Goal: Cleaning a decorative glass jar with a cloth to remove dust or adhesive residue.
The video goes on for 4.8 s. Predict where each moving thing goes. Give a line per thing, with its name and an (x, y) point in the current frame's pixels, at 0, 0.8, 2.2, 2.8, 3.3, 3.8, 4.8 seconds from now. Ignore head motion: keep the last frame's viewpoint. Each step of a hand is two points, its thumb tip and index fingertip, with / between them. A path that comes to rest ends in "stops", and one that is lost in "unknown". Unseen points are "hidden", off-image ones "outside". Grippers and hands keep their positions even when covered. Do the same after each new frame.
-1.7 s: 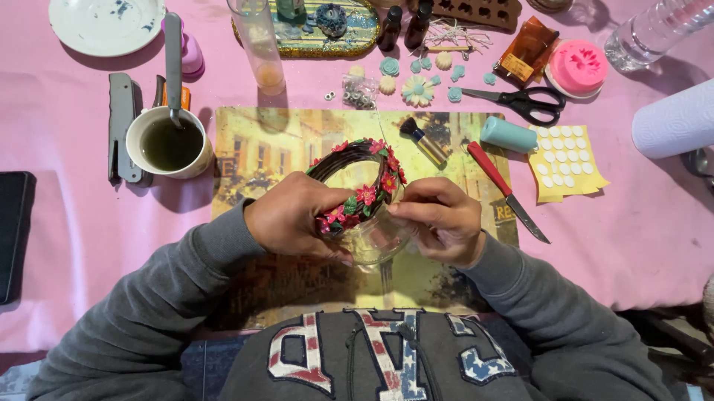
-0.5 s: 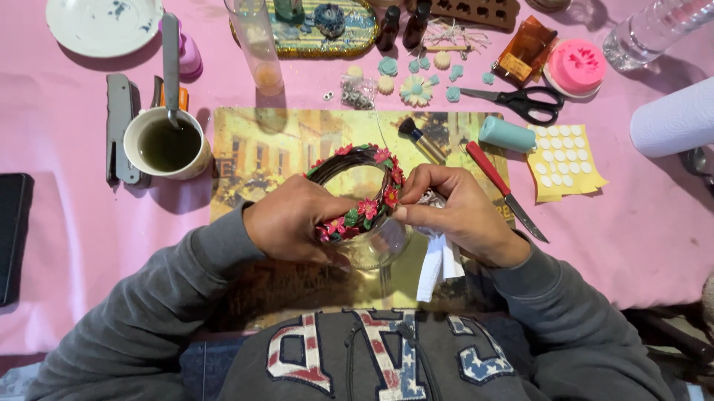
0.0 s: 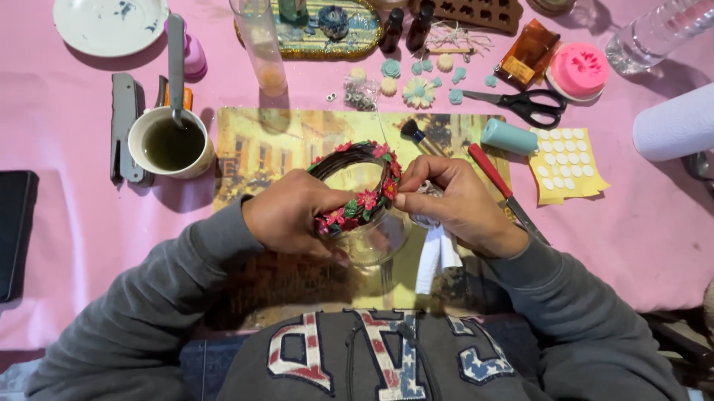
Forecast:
white wiping cloth: (435, 243) (431, 247) (425, 250) (425, 252) (429, 244) (415, 252) (407, 216)
left hand: (345, 265)/(360, 215) (336, 258)/(342, 217) (335, 259)/(351, 215) (339, 259)/(354, 217) (346, 258)/(353, 219) (353, 248)/(354, 207) (357, 249)/(352, 212)
right hand: (392, 205)/(406, 195) (392, 208)/(408, 198) (388, 210)/(405, 203) (389, 202)/(406, 197) (416, 185)/(431, 181) (390, 254)/(384, 223) (392, 203)/(407, 206)

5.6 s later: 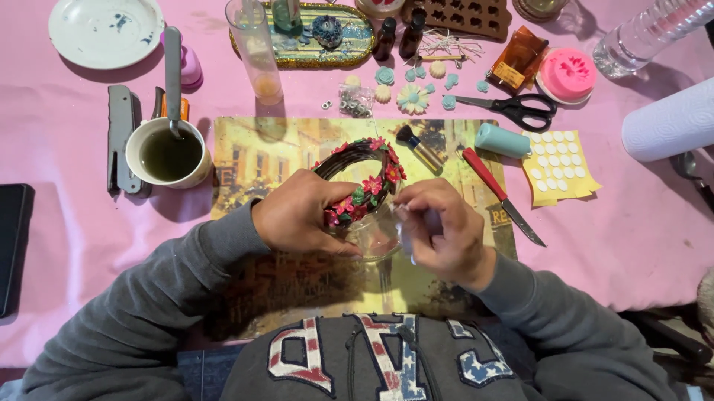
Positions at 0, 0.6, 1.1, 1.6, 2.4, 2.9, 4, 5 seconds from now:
glass jar with red flower trim: (360, 199) (362, 203) (361, 199) (360, 201) (359, 201) (352, 204) (355, 179) (352, 179)
white wiping cloth: (406, 228) (421, 225) (389, 238) (392, 233) (400, 233) (407, 239) (390, 207) hidden
left hand: (354, 249)/(354, 214) (350, 258)/(356, 218) (348, 253)/(353, 213) (347, 259)/(357, 212) (334, 264)/(338, 219) (314, 263)/(334, 192) (360, 225)/(348, 198) (359, 227)/(349, 200)
right hand: (399, 201)/(411, 204) (406, 188)/(421, 192) (384, 227)/(401, 244) (383, 221)/(390, 229) (388, 216)/(400, 212) (397, 189)/(396, 175) (389, 175)/(386, 168) (379, 196)/(377, 194)

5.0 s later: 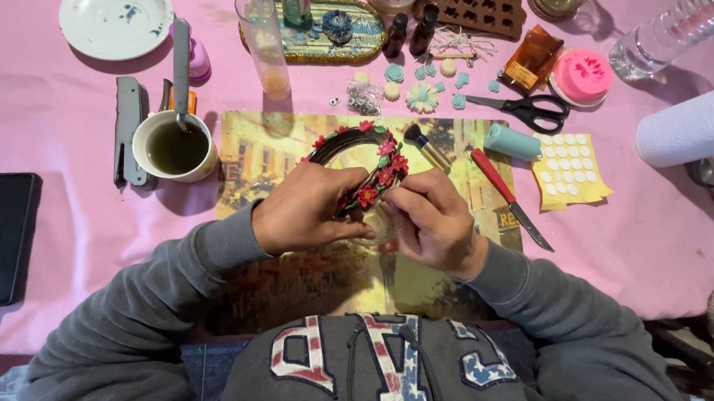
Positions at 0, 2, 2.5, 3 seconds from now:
glass jar with red flower trim: (359, 182) (340, 189) stops
left hand: (366, 230)/(355, 203) (338, 236)/(321, 205) (337, 234)/(313, 204) (342, 233)/(310, 204)

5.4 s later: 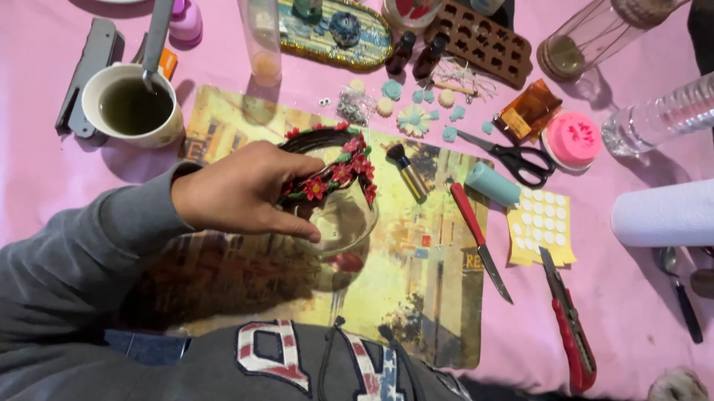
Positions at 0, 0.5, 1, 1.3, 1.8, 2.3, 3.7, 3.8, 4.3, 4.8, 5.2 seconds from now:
glass jar with red flower trim: (330, 189) (332, 180) (332, 170) (342, 176) (335, 176) (336, 180) (340, 187) stops
white wiping cloth: hidden hidden (622, 340) (482, 269) (399, 221) (380, 198) (408, 205) (404, 215) (399, 198) (400, 191) (398, 252)
yellow lighter: hidden hidden (639, 241) (461, 210) (466, 211) (473, 213) stops
left hand: (310, 231)/(307, 195) (315, 223)/(318, 187) (320, 215)/(307, 180) (327, 218)/(314, 182) (340, 228)/(323, 199) (343, 231)/(324, 202) (349, 233)/(331, 204) (349, 233)/(330, 203) (350, 234)/(331, 205) (352, 232)/(333, 210) (343, 231)/(327, 209)

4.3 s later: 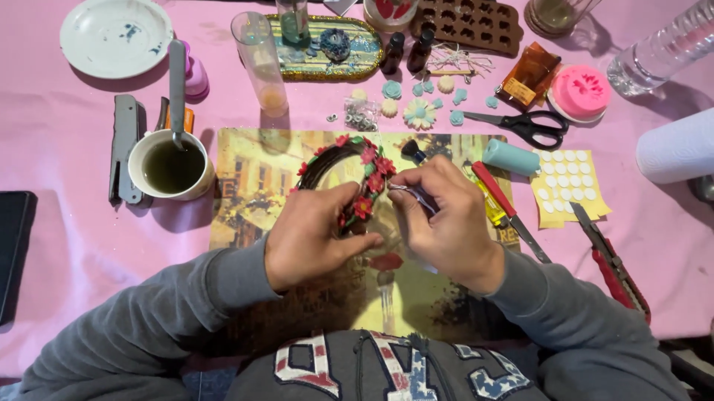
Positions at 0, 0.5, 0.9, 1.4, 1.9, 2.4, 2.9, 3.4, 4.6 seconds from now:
white wiping cloth: (415, 200) (416, 194) (424, 252) (410, 253) (410, 251) (414, 246) (400, 202) (387, 219) (419, 223)
left hand: (376, 243)/(354, 219) (377, 241)/(356, 223) (368, 242)/(350, 224) (377, 247)/(359, 232) (375, 248)/(359, 230) (376, 246)/(359, 229) (380, 250)/(366, 236) stops
right hand: (397, 193)/(394, 189) (394, 185)/(393, 185) (427, 204)/(412, 205) (394, 213)/(396, 206) (394, 209)/(393, 202) (409, 208)/(411, 202) (393, 211)/(387, 214) (393, 213)/(384, 219) (399, 214)/(421, 211)

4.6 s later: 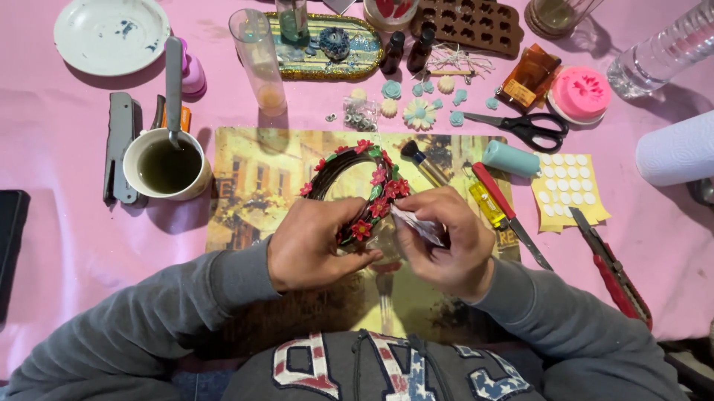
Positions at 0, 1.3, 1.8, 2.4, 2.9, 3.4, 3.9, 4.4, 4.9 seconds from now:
glass jar with red flower trim: (358, 200) (363, 202) (361, 196) (365, 195) (358, 195) (364, 196) (376, 193) (375, 196) (365, 203)
white wiping cloth: (417, 224) (398, 232) (388, 210) (390, 244) (428, 242) (413, 247) (413, 245) (404, 249) (401, 246)
left hand: (378, 253)/(362, 235) (357, 243)/(344, 225) (358, 238)/(343, 219) (360, 237)/(343, 220) (351, 229)/(338, 211) (350, 234)/(336, 217) (372, 239)/(352, 232) (382, 246)/(360, 239) (380, 250)/(361, 240)
right hand: (397, 215)/(420, 212) (398, 225)/(388, 215) (390, 204)/(383, 194) (387, 233)/(385, 224) (418, 234)/(418, 226) (405, 228)/(404, 225) (399, 232)/(397, 216) (389, 239)/(392, 213) (382, 245)/(390, 212)

